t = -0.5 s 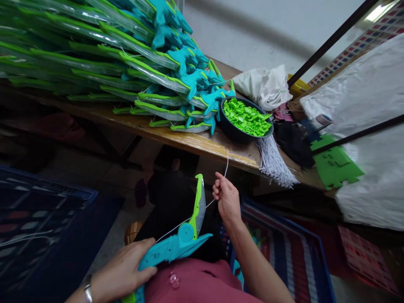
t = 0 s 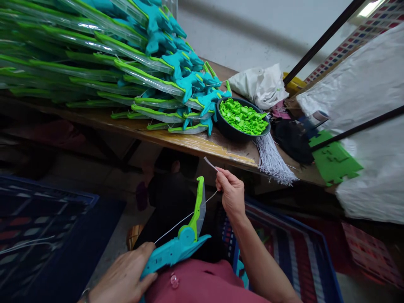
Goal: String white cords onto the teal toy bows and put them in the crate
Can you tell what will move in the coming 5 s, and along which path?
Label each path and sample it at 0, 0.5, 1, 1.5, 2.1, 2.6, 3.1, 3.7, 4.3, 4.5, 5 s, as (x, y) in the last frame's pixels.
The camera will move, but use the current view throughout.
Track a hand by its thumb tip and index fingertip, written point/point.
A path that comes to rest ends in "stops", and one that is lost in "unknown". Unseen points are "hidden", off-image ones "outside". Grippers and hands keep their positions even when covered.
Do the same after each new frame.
teal and green toy bow: (158, 259) (159, 259) (158, 260) (163, 261) (182, 248) (176, 251) (168, 257) outside outside outside outside
white cord: (186, 218) (185, 220) (183, 222) (184, 222) (194, 216) (197, 204) (200, 190) outside outside outside outside
left hand: (151, 272)/(158, 251) (150, 274)/(157, 255) (149, 275)/(157, 261) (152, 276)/(159, 257) (175, 258)/(180, 241) (65, 243)/(46, 243) (16, 240)/(68, 233) outside/(69, 301) outside/(69, 294) outside/(70, 296) outside/(63, 300)
right hand: (218, 172)/(213, 169) (213, 180)/(212, 186) (212, 180)/(211, 187) (211, 176)/(210, 182) (226, 178)/(223, 184) unknown

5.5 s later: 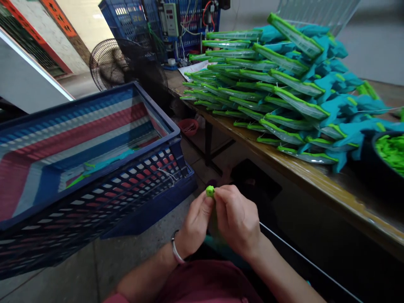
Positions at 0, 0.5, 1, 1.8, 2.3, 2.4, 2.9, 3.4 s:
teal and green toy bow: (215, 240) (245, 278) (240, 271) (233, 258) (240, 255) (241, 257) (243, 266) (242, 270)
white cord: (297, 252) (256, 227) (304, 259) (296, 244) (300, 242) (301, 243) (307, 255) (310, 260)
left hand: (211, 198)/(220, 202) (217, 203)/(222, 198) (220, 202)/(223, 208) (215, 194)/(218, 203) (219, 193)/(219, 201) (220, 194)/(219, 201) stops
right hand: (216, 198)/(212, 198) (295, 173)/(290, 184) (225, 206)/(220, 209) (218, 201)/(226, 205) (229, 192)/(225, 199) (228, 191)/(226, 198) (230, 201)/(224, 205) (229, 201)/(225, 197)

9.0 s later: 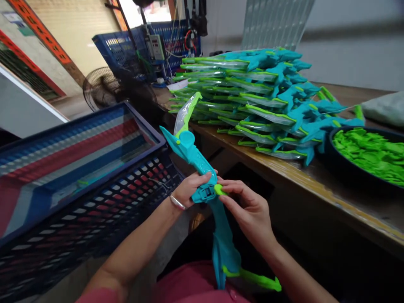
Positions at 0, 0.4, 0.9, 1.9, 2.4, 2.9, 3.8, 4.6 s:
teal and green toy bow: (208, 192) (207, 190) (207, 179) (214, 198) (218, 204) (217, 205) (222, 221) (233, 222)
small green plastic cap: (218, 190) (214, 191) (214, 187) (216, 207) (219, 211) (222, 205) hidden hidden
left hand: (214, 172)/(218, 173) (209, 177)/(216, 172) (207, 178)/(207, 166) (220, 208)/(219, 187) (223, 210)/(222, 194) (216, 194)/(218, 188) (214, 216)/(216, 214) (227, 206)/(227, 210)
right hand: (221, 197)/(222, 193) (217, 197)/(218, 196) (211, 195)/(211, 192) (206, 225)/(224, 172) (207, 222)/(221, 188) (219, 221)/(219, 195) (353, 136)/(356, 139) (332, 142)/(339, 145)

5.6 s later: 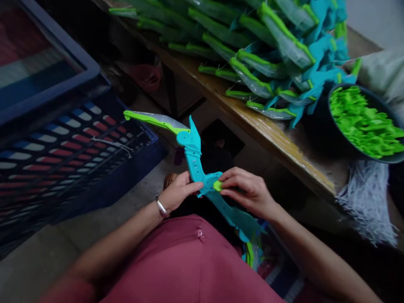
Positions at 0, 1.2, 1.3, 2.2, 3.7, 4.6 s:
teal and green toy bow: (209, 183) (205, 186) (204, 186) (205, 187) (207, 187) (211, 195)
small green plastic cap: (218, 185) (209, 187) (209, 187) (211, 187) (212, 187) (215, 198)
left hand: (208, 184)/(204, 181) (211, 188)/(205, 185) (212, 187)/(205, 184) (210, 192)/(205, 184) (213, 188)/(209, 181) (216, 200)/(208, 189)
right hand: (223, 192)/(221, 191) (213, 190)/(209, 191) (212, 191)/(208, 192) (216, 189)/(212, 184) (217, 185)/(218, 176) (218, 196)/(215, 191)

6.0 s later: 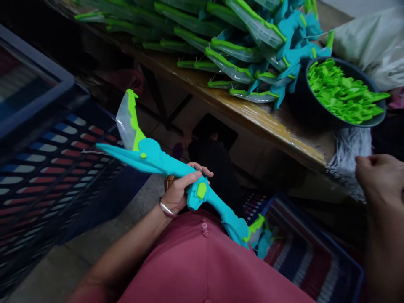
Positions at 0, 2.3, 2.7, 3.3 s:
teal and green toy bow: (198, 192) (125, 209) (189, 196) (190, 199)
left hand: (200, 173)/(201, 170) (190, 183)/(182, 183) (181, 200)/(187, 195) (179, 203)/(184, 196)

